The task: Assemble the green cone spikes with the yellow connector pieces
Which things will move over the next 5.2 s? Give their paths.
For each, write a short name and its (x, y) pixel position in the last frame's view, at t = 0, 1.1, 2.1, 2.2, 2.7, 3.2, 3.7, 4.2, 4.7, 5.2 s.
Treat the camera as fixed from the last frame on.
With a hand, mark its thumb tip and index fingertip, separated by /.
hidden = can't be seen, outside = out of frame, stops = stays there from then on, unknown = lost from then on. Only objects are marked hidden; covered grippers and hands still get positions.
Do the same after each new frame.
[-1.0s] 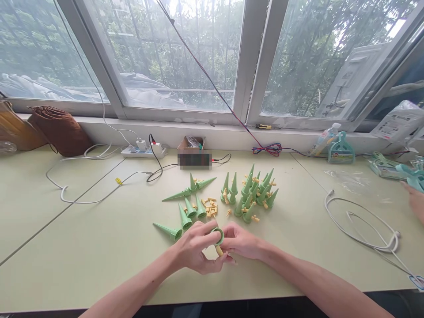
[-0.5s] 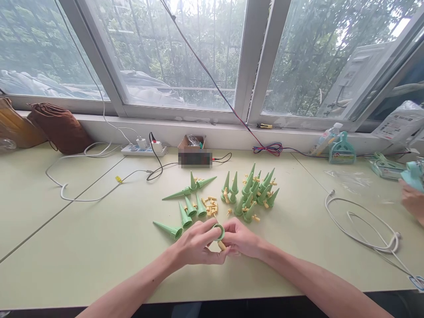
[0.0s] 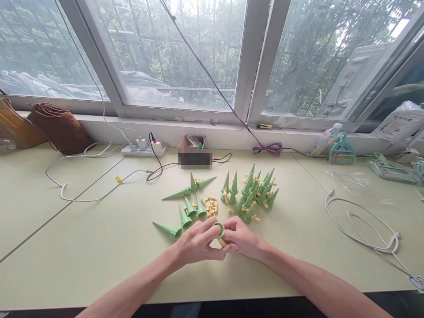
green cone spike: (218, 231) (218, 237) (218, 228) (218, 228) (218, 226) (214, 226) (217, 218) stops
yellow connector piece: (223, 243) (222, 250) (222, 241) (222, 240) (221, 238) (221, 233) (222, 225) stops
left hand: (226, 241)/(213, 244) (225, 248)/(213, 250) (224, 239)/(214, 242) (224, 238)/(214, 241) (222, 238)/(214, 238) (222, 237)/(216, 228) (223, 229)/(224, 206) (223, 227)/(224, 208) stops
right hand: (218, 237)/(222, 243) (217, 245)/(235, 250) (221, 237)/(234, 242) (221, 236)/(234, 241) (220, 234)/(234, 240) (220, 229)/(235, 239) (223, 219)/(236, 233) stops

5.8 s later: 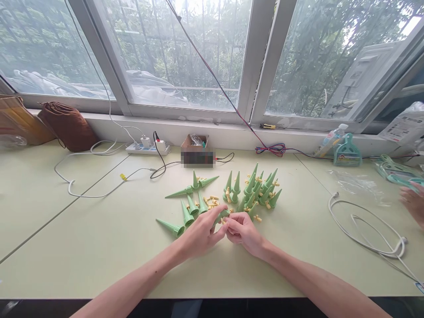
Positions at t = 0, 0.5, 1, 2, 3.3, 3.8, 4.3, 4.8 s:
left hand: (225, 226)/(228, 211) (224, 224)/(227, 209) (223, 224)/(220, 212) (222, 225)/(222, 214) (224, 228)/(224, 221) (223, 223)/(223, 215) (223, 224)/(220, 217) (224, 225)/(223, 205)

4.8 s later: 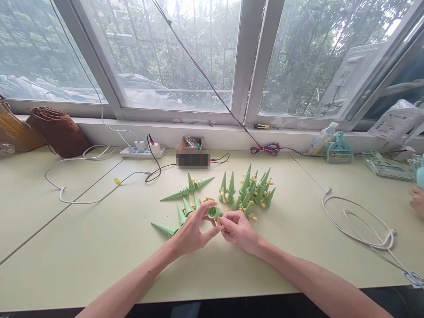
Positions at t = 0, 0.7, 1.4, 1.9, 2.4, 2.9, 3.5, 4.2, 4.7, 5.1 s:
green cone spike: (214, 213) (212, 219) (214, 219) (213, 220) (215, 218) (215, 218) (215, 218) (211, 222) (211, 222) (214, 219)
left hand: (219, 226)/(218, 206) (218, 229)/(218, 214) (219, 231)/(214, 216) (219, 232)/(211, 221) (219, 232)/(212, 220) (219, 229)/(218, 216) (218, 226)/(218, 220) (216, 227)/(216, 228) (217, 228)/(216, 226) (217, 227)/(217, 221)
right hand: (220, 218)/(228, 231) (219, 222)/(227, 236) (219, 222)/(227, 237) (219, 223)/(225, 238) (220, 224)/(224, 237) (220, 224)/(226, 235) (218, 222)/(227, 235) (217, 223)/(229, 236) (218, 221)/(225, 237) (216, 220)/(219, 223)

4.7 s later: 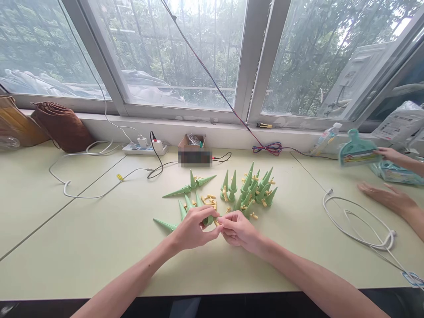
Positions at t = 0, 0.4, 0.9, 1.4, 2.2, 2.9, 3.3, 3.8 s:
green cone spike: (212, 219) (216, 216) (216, 216) (218, 213) stops
left hand: (218, 225)/(217, 223) (218, 224)/(218, 218) (218, 225)/(220, 219) (217, 226)/(221, 220) (217, 226)/(219, 219) (218, 224)/(220, 214) stops
right hand: (219, 218)/(226, 234) (217, 217)/(220, 221) (218, 218)/(216, 219) (218, 218)/(216, 218) (218, 219)/(215, 215) (220, 217)/(224, 209) stops

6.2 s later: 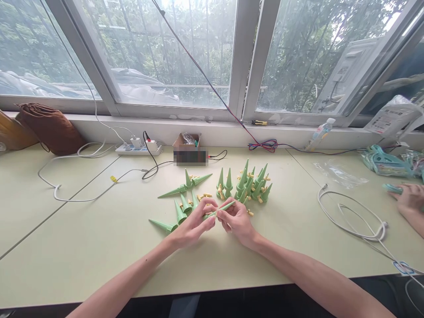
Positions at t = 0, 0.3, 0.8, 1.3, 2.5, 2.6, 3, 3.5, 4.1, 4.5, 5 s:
green cone spike: (218, 211) (217, 213) (215, 214) (212, 217) (197, 201) (198, 201) (201, 202) (203, 201) (205, 201) (201, 199) (199, 204)
yellow connector piece: hidden hidden (211, 222) (212, 226) (203, 211) hidden hidden hidden (204, 208) (202, 210) hidden
small yellow pin: hidden hidden hidden hidden hidden hidden (211, 217) (211, 219) (213, 214) (214, 210) (216, 206)
left hand: (214, 216)/(218, 211) (216, 215)/(219, 211) (211, 206)/(217, 211) (215, 212)/(214, 211) (201, 194)/(196, 191) (202, 194)/(197, 191) (204, 197)/(200, 192) (206, 199)/(202, 198) (204, 198)/(200, 196) (202, 194)/(198, 193) (203, 196)/(203, 194)
right hand: (218, 210)/(224, 214) (224, 203)/(224, 213) (223, 203)/(222, 212) (220, 206)/(218, 205) (216, 219)/(203, 208) (216, 219)/(203, 210) (215, 219)/(207, 219) (215, 220)/(211, 222) (215, 218)/(212, 221) (218, 214)/(215, 217) (220, 210)/(216, 209)

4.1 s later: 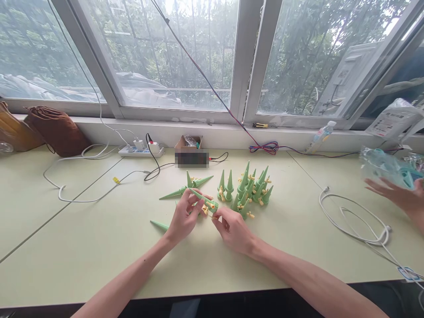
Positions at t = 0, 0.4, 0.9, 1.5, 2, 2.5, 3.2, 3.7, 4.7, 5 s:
green cone spike: (207, 202) (202, 200) (201, 206) (202, 206) (203, 207) (204, 210) (206, 210) (207, 211) stops
left hand: (205, 199)/(201, 198) (203, 196)/(200, 195) (204, 198)/(205, 195) (205, 199)/(206, 198) (206, 200)/(206, 199) (207, 202)/(208, 199) (208, 204)/(209, 201) (209, 204)/(210, 202) stops
right hand: (216, 220)/(214, 223) (219, 216)/(216, 219) (221, 212)/(217, 211) (220, 213)/(217, 213) (218, 217)/(216, 213) (217, 216)/(215, 215) (217, 216)/(214, 216) (217, 214)/(214, 219) (213, 218)/(221, 230) (215, 216)/(227, 231)

